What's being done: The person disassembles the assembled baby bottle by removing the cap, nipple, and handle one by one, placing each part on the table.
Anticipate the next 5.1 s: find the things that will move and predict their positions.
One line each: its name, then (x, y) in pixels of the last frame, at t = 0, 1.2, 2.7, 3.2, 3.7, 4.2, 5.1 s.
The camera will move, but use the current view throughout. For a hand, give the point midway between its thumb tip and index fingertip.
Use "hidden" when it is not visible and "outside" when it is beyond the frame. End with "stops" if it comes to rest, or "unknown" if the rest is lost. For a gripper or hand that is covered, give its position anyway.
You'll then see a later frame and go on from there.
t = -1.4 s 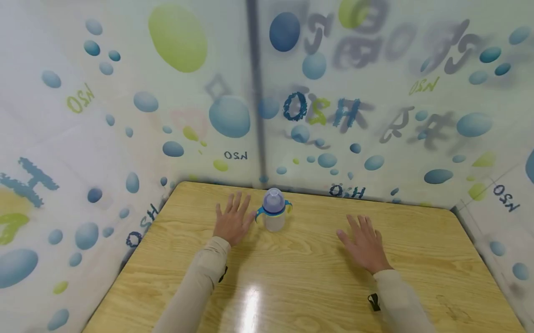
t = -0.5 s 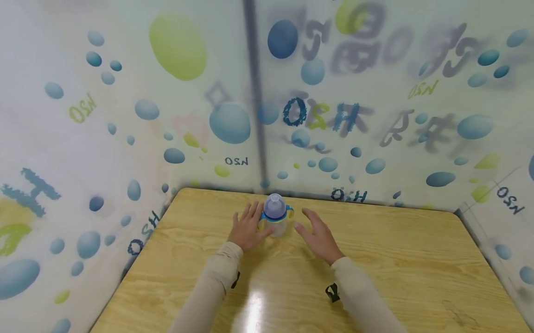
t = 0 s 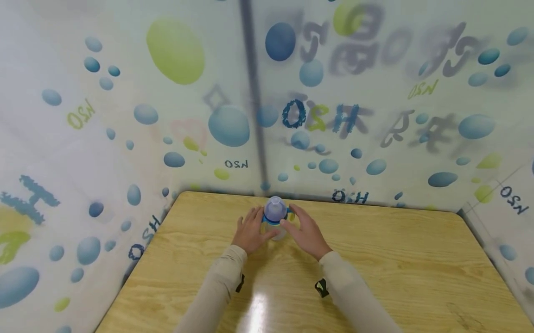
translucent bottle cap: (275, 207) (285, 209) (299, 213) (300, 211) (312, 203) (324, 212) (327, 236)
nipple with dark blue collar: (275, 213) (283, 214) (293, 219) stops
light blue and yellow handle ring: (275, 221) (279, 223) (285, 226) (285, 226) (287, 228) stops
left hand: (267, 218) (276, 220) (287, 227) stops
right hand: (281, 212) (282, 208) (291, 214) (294, 212) (306, 204) (317, 212) (321, 236)

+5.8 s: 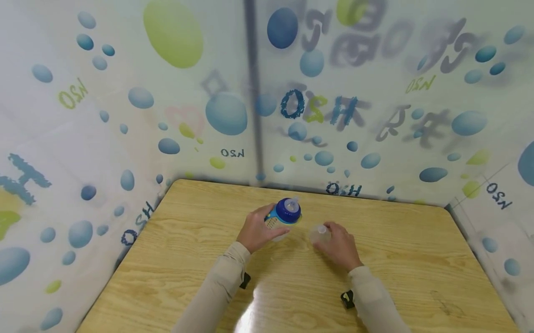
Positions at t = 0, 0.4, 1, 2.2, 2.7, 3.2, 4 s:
nipple with dark blue collar: (289, 210) (289, 210) (288, 210) (295, 215) (295, 216) stops
left hand: (280, 217) (280, 218) (279, 218) (285, 225) stops
right hand: (316, 233) (315, 237) (316, 237) (291, 213) stops

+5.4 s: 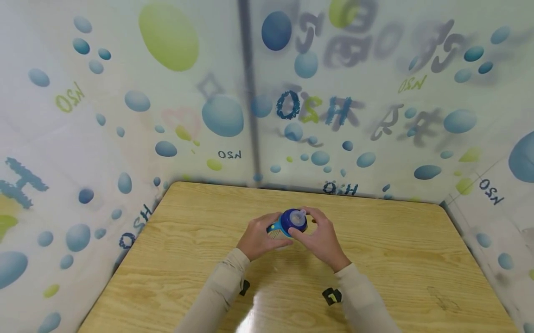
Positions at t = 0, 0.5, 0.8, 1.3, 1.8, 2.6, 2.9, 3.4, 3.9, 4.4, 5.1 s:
nipple with dark blue collar: (294, 221) (296, 222) (297, 223) (297, 220) (296, 219) (295, 220) (295, 219) (298, 221) (300, 218) (317, 217) (333, 237)
right hand: (289, 219) (291, 220) (291, 221) (294, 213) (289, 218) (287, 219) (287, 218) (290, 218) (292, 216) (308, 215) (326, 236)

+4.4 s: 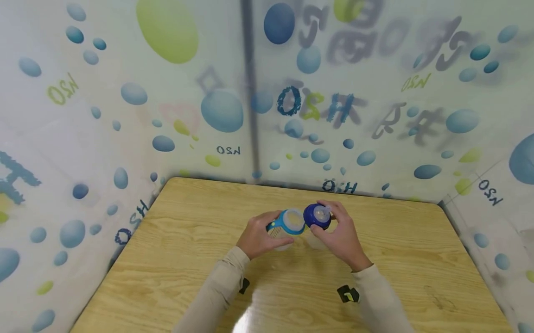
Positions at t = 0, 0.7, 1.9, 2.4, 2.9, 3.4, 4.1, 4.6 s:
nipple with dark blue collar: (318, 216) (332, 235) (335, 257) stops
right hand: (308, 214) (325, 234) (328, 257) (328, 251) (316, 227) (301, 224) stops

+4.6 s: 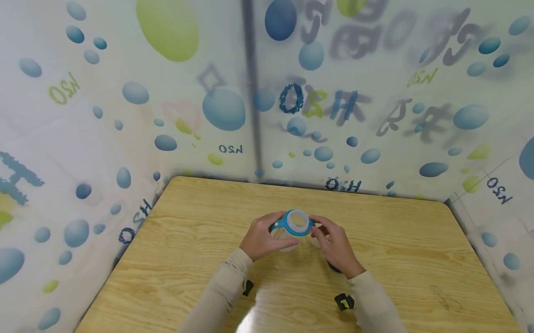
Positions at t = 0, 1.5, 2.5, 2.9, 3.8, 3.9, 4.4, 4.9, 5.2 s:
light blue and yellow handle ring: (296, 223) (317, 209) (337, 210) (339, 214) (341, 221) (342, 221) stops
right hand: (305, 222) (326, 212) (344, 220) (346, 226) (348, 232) (348, 232) (352, 233) (353, 234) (356, 224)

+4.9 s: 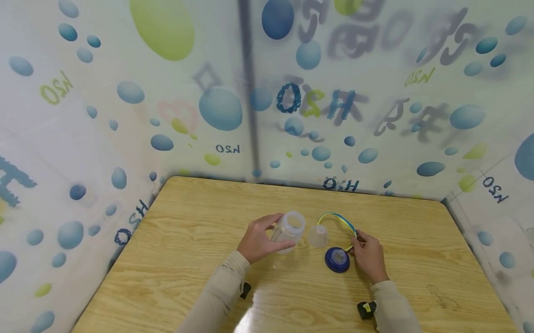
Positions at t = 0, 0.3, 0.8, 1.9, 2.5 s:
clear baby bottle body: (289, 231) (289, 232) (293, 230) (293, 239) (294, 242)
right hand: (351, 233) (354, 224) (312, 220) (298, 233) (298, 236)

